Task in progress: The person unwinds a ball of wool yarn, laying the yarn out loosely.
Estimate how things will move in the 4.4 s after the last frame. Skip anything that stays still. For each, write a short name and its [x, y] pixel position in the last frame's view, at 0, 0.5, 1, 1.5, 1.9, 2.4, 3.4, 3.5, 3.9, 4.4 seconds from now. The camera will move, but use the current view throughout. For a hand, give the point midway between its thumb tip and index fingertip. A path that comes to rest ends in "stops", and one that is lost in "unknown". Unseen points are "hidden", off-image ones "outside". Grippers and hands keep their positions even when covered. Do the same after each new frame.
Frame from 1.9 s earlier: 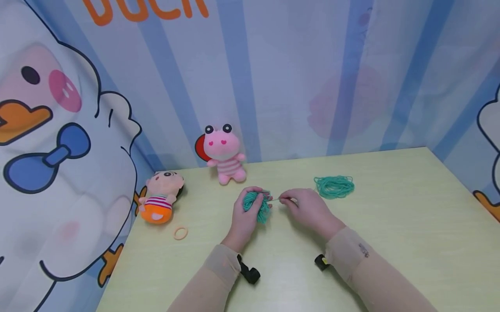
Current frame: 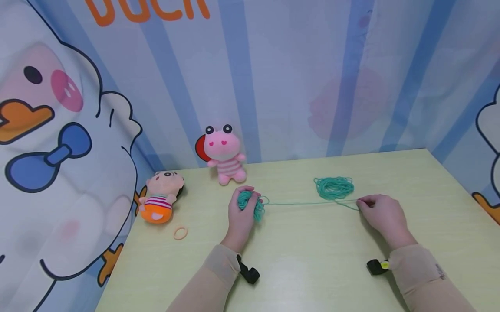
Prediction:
right hand: [349, 198] [329, 195] [275, 206] [273, 207] [292, 192] [324, 185] [349, 193] [348, 196] [337, 190] [277, 207]

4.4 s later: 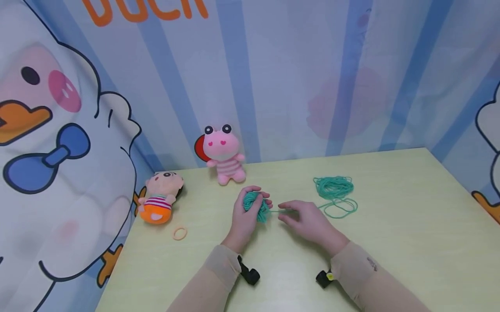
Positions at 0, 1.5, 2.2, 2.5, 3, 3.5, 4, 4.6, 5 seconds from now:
teal wool yarn ball: [256, 205] [256, 206] [249, 203] [246, 203] [253, 204] stops
right hand: [277, 207] [327, 180] [348, 185] [348, 192] [338, 191] [278, 198] [277, 200] [306, 183] [328, 184]

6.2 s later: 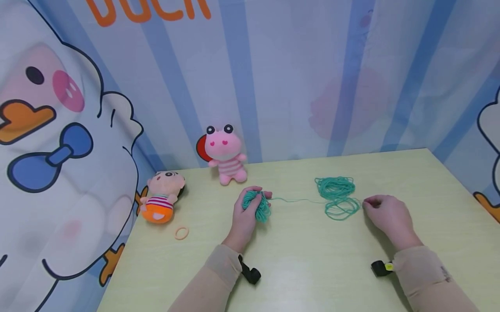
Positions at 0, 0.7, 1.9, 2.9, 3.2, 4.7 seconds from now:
right hand: [356, 199] [288, 199] [304, 184] [345, 185] [345, 193] [275, 196]

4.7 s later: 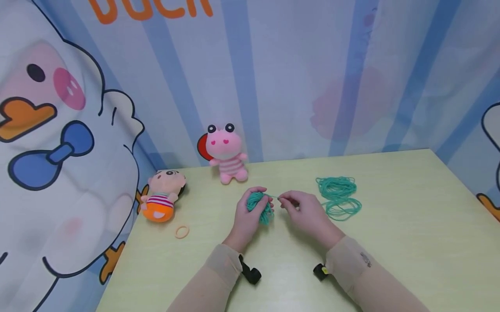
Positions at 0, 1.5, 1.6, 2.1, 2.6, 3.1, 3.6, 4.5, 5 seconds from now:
right hand: [276, 196] [350, 189] [351, 190] [341, 194] [285, 202] [280, 201] [303, 190] [348, 189] [344, 194]

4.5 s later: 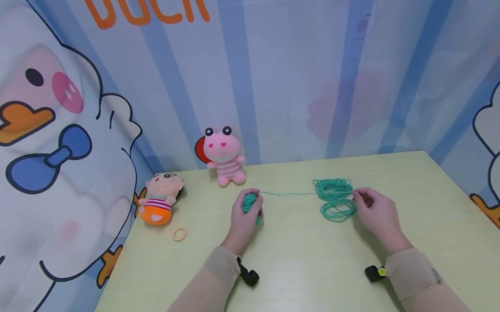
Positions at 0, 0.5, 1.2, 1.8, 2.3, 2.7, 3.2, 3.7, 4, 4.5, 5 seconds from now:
right hand: [344, 190] [340, 195] [276, 196] [276, 199] [301, 199] [321, 192] [342, 191] [349, 196] [344, 201] [314, 197] [272, 214]

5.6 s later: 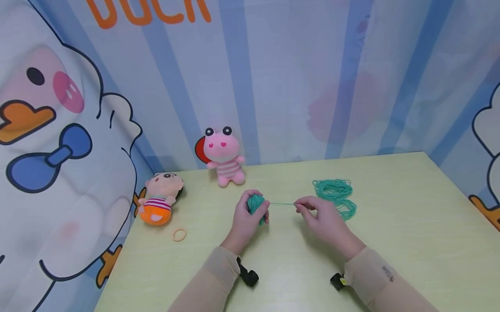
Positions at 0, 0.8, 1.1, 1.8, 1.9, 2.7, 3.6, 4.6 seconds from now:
right hand: [291, 202] [308, 197] [313, 196] [327, 192] [330, 192] [344, 198] [288, 199] [288, 203]

